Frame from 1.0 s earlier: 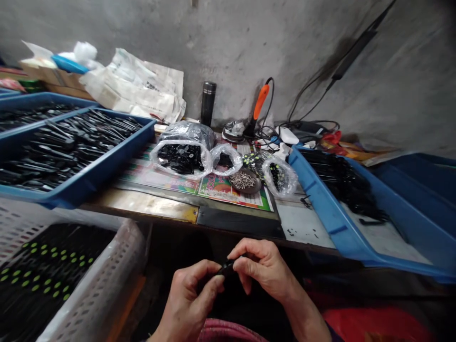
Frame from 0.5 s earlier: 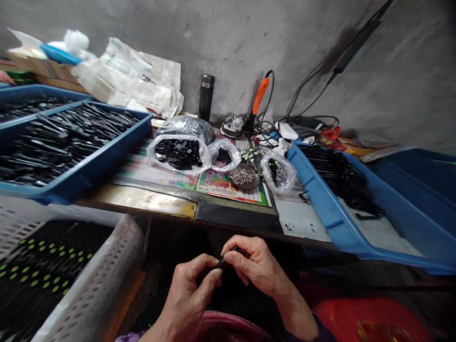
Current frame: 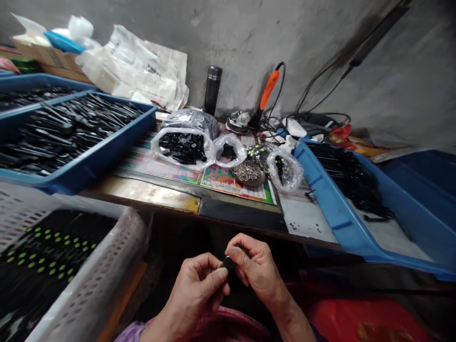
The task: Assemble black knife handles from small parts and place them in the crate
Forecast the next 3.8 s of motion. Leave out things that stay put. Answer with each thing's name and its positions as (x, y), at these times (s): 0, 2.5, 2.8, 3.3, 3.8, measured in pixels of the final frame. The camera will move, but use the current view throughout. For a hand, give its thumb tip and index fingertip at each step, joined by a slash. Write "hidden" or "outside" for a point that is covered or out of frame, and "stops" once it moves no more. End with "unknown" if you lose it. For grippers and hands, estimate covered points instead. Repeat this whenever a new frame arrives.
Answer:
black knife handle assembly: (227, 263) hidden (214, 229) (212, 228) (223, 236)
right hand: (227, 246)/(230, 259) (255, 184)/(252, 184) (256, 184)/(252, 185) (256, 189)/(252, 191) (233, 234)/(231, 243)

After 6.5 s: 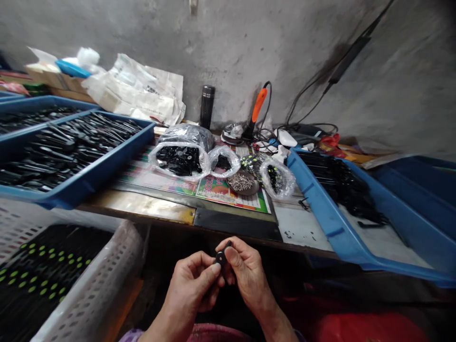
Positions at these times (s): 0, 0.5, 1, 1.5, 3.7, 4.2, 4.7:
right hand: (222, 247)/(218, 255) (216, 258)/(217, 256) (226, 246)/(222, 262) (226, 245)/(223, 261) (282, 188)/(274, 191) (271, 185)/(269, 188) (269, 209)/(265, 209)

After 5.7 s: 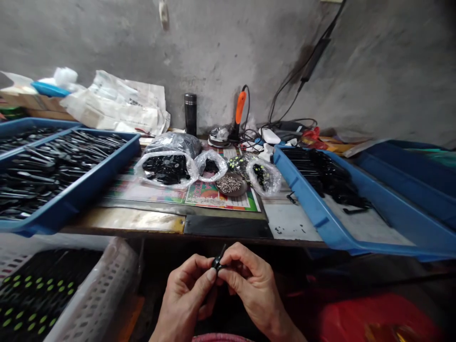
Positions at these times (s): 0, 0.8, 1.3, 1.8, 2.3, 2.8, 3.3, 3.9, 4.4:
black knife handle assembly: (217, 263) (216, 266) (214, 264) (211, 261) (209, 260) (206, 257) stops
small green and black button: (219, 267) (217, 268) (215, 266) (213, 263) (211, 263) (208, 260) stops
left hand: (220, 270)/(217, 274) (218, 273)/(212, 279) (216, 272)/(213, 279) (213, 266)/(211, 269) (209, 266)/(210, 270) (206, 265)/(206, 270) (203, 262)/(205, 267) (202, 263)/(205, 270) (204, 267)/(207, 272)
right hand: (218, 270)/(221, 271) (212, 274)/(226, 253) (213, 273)/(225, 249) (218, 268)/(216, 267) (214, 267)/(214, 263) (207, 265)/(212, 259) (207, 265)/(206, 258) (209, 267)/(216, 237) (207, 260)/(215, 231)

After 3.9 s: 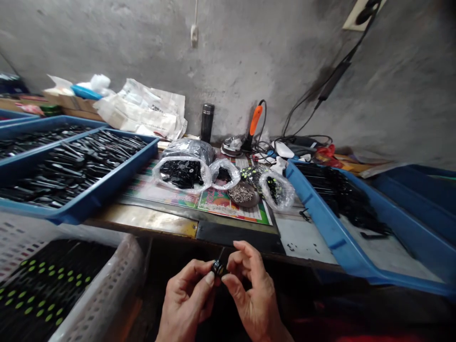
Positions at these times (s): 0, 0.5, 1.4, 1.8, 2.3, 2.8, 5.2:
black knife handle assembly: (219, 267) (220, 267) (219, 266) (218, 268) (218, 266) (218, 265) outside
small green and black button: (220, 270) (220, 269) (219, 268) (218, 269) (218, 267) (218, 267) outside
left hand: (218, 272)/(218, 279) (219, 276)/(220, 281) (219, 276)/(218, 281) (218, 276)/(217, 279) (218, 273)/(216, 275) (218, 273)/(217, 276) outside
right hand: (226, 276)/(232, 246) (222, 269)/(229, 240) (219, 270)/(228, 247) (221, 275)/(223, 274) (220, 272)/(223, 276) (218, 271)/(221, 279) unknown

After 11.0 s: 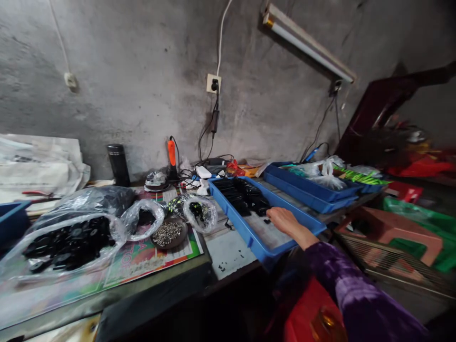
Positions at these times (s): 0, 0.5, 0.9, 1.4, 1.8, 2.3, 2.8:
black handle half with bent end: (268, 221) (269, 222) (260, 212) (225, 223) (205, 241) (199, 248) (197, 257)
flat black handle half: hidden (79, 304) (78, 264) (123, 233) hidden hidden hidden
right hand: (269, 207)/(272, 221) (274, 203)/(273, 217) (267, 207)/(265, 219) (231, 225)/(225, 223) (214, 240)/(205, 244) (208, 248)/(196, 252) (205, 255)/(193, 259)

